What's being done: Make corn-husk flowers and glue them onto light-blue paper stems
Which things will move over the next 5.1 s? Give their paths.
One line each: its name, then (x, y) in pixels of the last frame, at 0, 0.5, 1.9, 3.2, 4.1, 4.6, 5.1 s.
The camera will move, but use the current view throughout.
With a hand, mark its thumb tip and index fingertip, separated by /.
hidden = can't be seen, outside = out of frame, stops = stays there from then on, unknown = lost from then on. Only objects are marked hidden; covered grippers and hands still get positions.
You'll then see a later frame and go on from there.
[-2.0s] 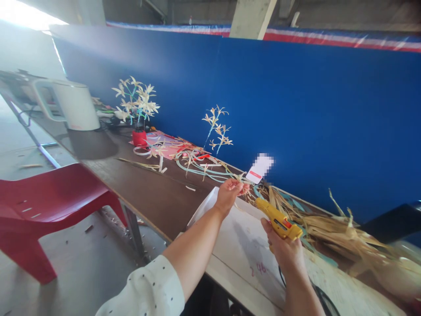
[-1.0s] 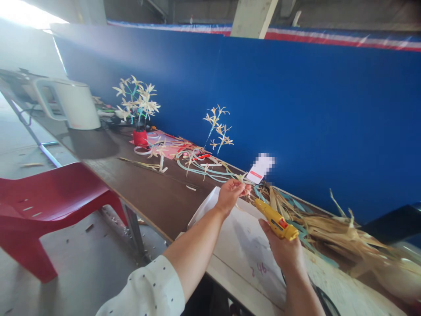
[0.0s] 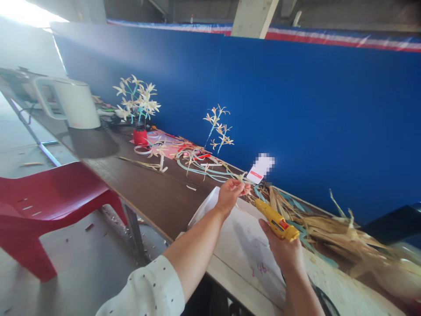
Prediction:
yellow hot glue gun: (277, 220) (278, 221) (279, 220) (390, 303) outside outside outside
small corn-husk flower: (242, 180) (242, 179) (240, 178) (243, 179) (245, 182) (247, 183) (253, 188)
left hand: (247, 183)/(242, 185) (248, 183)/(243, 186) (246, 182)/(241, 185) (247, 184)/(242, 187) (251, 188)/(246, 191) (253, 189)/(248, 191) (259, 194)/(253, 197)
right hand: (262, 221)/(264, 224) (262, 220)/(265, 223) (264, 219)/(265, 222) (347, 285)/(361, 301) outside outside (365, 302)/(361, 288)

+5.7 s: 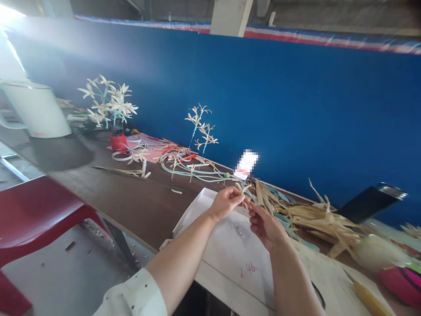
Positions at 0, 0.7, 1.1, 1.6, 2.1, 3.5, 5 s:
small corn-husk flower: (243, 191) (246, 197) (253, 198) stops
left hand: (247, 196)/(242, 198) (251, 203)/(245, 204) (250, 205)/(247, 206) (255, 208)/(250, 208) stops
right hand: (252, 204)/(249, 207) (252, 211)/(253, 212) (261, 205)/(261, 206) (261, 205)/(260, 206) (260, 206)/(260, 205) stops

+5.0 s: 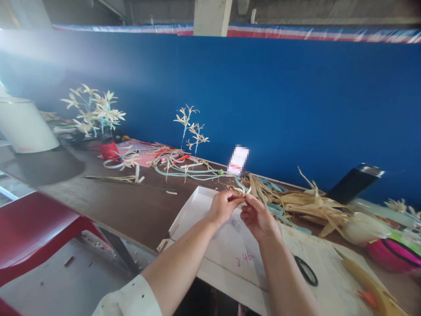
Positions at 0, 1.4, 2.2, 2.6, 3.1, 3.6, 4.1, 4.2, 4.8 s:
left hand: (246, 199)/(245, 200) (245, 199)/(244, 200) (244, 200)/(243, 200) (244, 200)/(243, 197) (242, 199)/(242, 197) (240, 198)/(240, 198) (240, 199)/(240, 199) (240, 199)/(240, 200) (237, 199)/(236, 201)

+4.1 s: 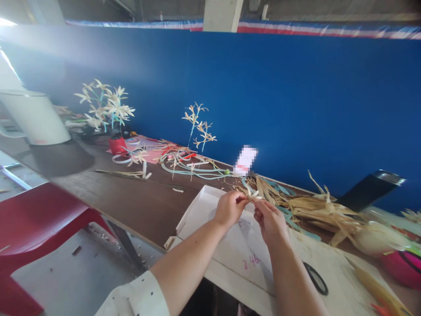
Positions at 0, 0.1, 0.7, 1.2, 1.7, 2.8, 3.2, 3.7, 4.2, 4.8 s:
right hand: (255, 199)/(255, 202) (254, 200)/(255, 202) (251, 201)/(251, 201) (249, 199)/(250, 201) (247, 198)/(246, 199) (254, 199)/(252, 198) (255, 199)/(254, 200) stops

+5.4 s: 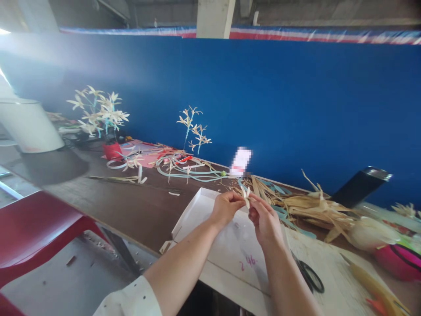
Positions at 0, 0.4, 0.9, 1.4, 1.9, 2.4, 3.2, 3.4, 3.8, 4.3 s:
small corn-husk flower: (246, 197) (246, 197) (247, 197) (247, 198) (247, 197) (239, 189) (223, 181) (225, 181) (235, 188) (236, 190)
left hand: (247, 202)/(244, 202) (248, 202)/(246, 203) (250, 203)/(245, 205) (249, 203)/(244, 205) (249, 202)/(244, 206) (244, 196)/(239, 198) (230, 185)/(228, 187) (231, 186)/(229, 188) (240, 192)/(238, 196) (242, 194)/(239, 197)
right hand: (251, 200)/(249, 196) (252, 200)/(250, 198) (252, 200)/(249, 201) (250, 201)/(249, 203) (250, 200)/(249, 204) (266, 196)/(264, 191) unknown

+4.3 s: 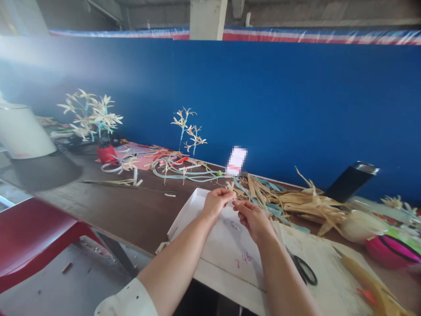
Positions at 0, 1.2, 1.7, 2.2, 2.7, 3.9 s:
small corn-husk flower: (231, 189) (233, 189) (222, 182) (217, 180) (218, 181) (225, 185)
left hand: (236, 193)/(234, 196) (238, 196)/(234, 198) (227, 187)/(225, 190) (222, 185)/(220, 188) (223, 185)/(221, 188) (230, 191)/(226, 193)
right hand: (235, 202)/(235, 206) (236, 202)/(235, 206) (249, 194)/(246, 193) (298, 199)/(297, 192) (300, 232)/(295, 223) (261, 216)/(256, 213)

